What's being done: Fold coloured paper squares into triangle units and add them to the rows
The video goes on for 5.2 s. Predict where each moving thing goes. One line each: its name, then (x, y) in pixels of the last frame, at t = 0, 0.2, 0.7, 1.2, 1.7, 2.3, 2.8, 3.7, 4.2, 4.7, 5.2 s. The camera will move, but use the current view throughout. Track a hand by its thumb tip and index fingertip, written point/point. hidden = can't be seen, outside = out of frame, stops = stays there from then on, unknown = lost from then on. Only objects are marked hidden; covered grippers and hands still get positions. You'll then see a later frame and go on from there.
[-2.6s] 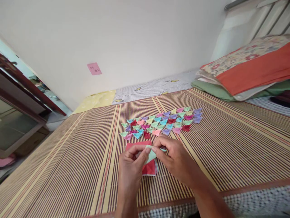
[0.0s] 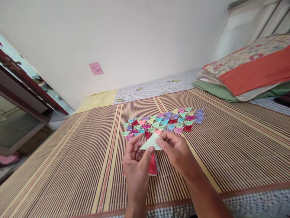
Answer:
light green folding paper: (152, 143) (152, 144) (150, 145) (155, 145) (156, 158) (154, 149) (157, 154) (162, 153) (155, 143) (145, 140) (151, 145)
left hand: (153, 145)/(142, 135) (152, 145)/(141, 136) (163, 146)/(157, 149) (150, 143)/(153, 155) (156, 150)/(151, 150) (156, 147)/(152, 144) (154, 146)/(153, 150) (156, 148)/(154, 152) (151, 143)/(149, 148) (142, 140)/(139, 141) (149, 142)/(146, 143)
right hand: (156, 138)/(159, 147) (154, 140)/(157, 147) (153, 141)/(158, 149) (158, 140)/(164, 148) (154, 152)/(163, 159) (156, 145)/(162, 153) (154, 151)/(159, 156) (169, 132)/(168, 141) (155, 139)/(161, 150) (156, 151)/(160, 156) (156, 141)/(154, 147)

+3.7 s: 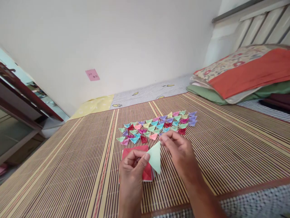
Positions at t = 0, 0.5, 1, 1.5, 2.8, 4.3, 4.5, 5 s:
light green folding paper: (155, 157) (148, 148) (139, 145) (144, 149) (146, 155) (147, 157) (146, 157) (152, 154)
left hand: (150, 152)/(148, 157) (144, 148)/(143, 153) (136, 145)/(133, 146) (142, 147)/(141, 148) (145, 148)/(145, 148) (152, 151)/(150, 160) (153, 151)/(151, 158) (155, 152)/(155, 157)
right hand: (161, 136)/(161, 145) (148, 144)/(154, 155) (149, 156)/(154, 161) (149, 146)/(148, 151) (151, 150)/(138, 146) (147, 148)/(145, 158) (146, 149)/(144, 157) (151, 142)/(153, 151)

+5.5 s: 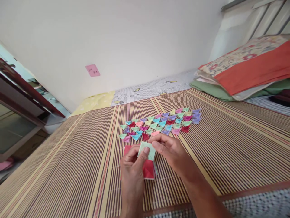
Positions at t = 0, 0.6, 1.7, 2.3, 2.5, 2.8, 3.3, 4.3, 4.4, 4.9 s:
light green folding paper: (147, 151) (147, 152) (156, 149) (150, 148) (149, 148) (155, 153) (152, 147) (156, 152) (157, 152) (150, 149)
left hand: (149, 147)/(150, 153) (142, 145)/(144, 149) (150, 145)/(153, 155) (145, 144)/(147, 154) (145, 143)/(147, 154) (151, 146)/(151, 157) (150, 145)/(148, 151) (150, 150)/(151, 142) (152, 152)/(154, 148) (145, 150)/(146, 145)
right hand: (151, 142)/(149, 147) (146, 150)/(153, 157) (155, 140)/(154, 146) (153, 140)/(158, 151) (152, 143)/(158, 155) (152, 147)/(156, 154) (149, 145)/(149, 148) (154, 139)/(157, 146) (154, 140)/(156, 147) (156, 151)/(151, 147)

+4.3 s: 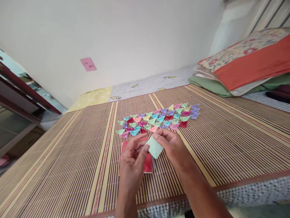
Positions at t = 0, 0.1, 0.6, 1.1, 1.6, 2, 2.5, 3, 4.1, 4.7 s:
light green folding paper: (155, 147) (155, 147) (148, 144) (146, 146) (146, 148) (148, 150) (151, 149) (146, 147) (147, 138) (148, 138)
left hand: (148, 145)/(149, 137) (150, 147)/(153, 143) (143, 145)/(144, 140) (142, 144)/(144, 142) (143, 142)/(139, 141) (145, 144)/(142, 140) (148, 143)/(151, 152) (144, 142)/(144, 146) (145, 142)/(143, 145) (152, 144)/(151, 148)
right hand: (152, 134)/(155, 141) (152, 135)/(154, 142) (154, 146)/(149, 142) (150, 141)/(151, 148) (149, 140)/(152, 147) (147, 142)/(146, 143) (150, 139)/(151, 146) (148, 142)/(149, 149) stops

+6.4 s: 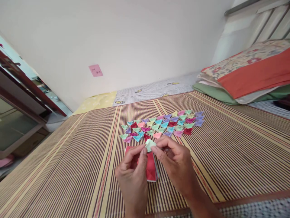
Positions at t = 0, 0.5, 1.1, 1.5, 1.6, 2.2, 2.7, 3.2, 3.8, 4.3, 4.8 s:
light green folding paper: (150, 145) (150, 146) (151, 148) (151, 151) (155, 155) hidden hidden hidden hidden hidden hidden
left hand: (146, 149)/(145, 146) (147, 148)/(144, 145) (156, 150)/(149, 145) (158, 152)/(156, 159) (160, 156)/(158, 163) unknown
right hand: (154, 146)/(156, 154) (153, 145)/(156, 150) (154, 145)/(154, 152) (153, 148)/(156, 154) (155, 153)/(158, 160) unknown

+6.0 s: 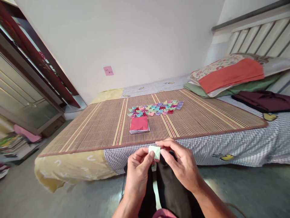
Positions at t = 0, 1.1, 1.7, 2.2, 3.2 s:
light green folding paper: (155, 152) (155, 156) (157, 155) (159, 156) (153, 154)
left hand: (156, 150)/(157, 155) (155, 150)/(157, 162) (166, 159)/(160, 164) (158, 151)/(158, 161) (152, 157)/(152, 154)
right hand: (162, 150)/(156, 148) (158, 150)/(154, 154) (159, 147)/(161, 155) (157, 148)/(161, 156) (160, 154)/(156, 155)

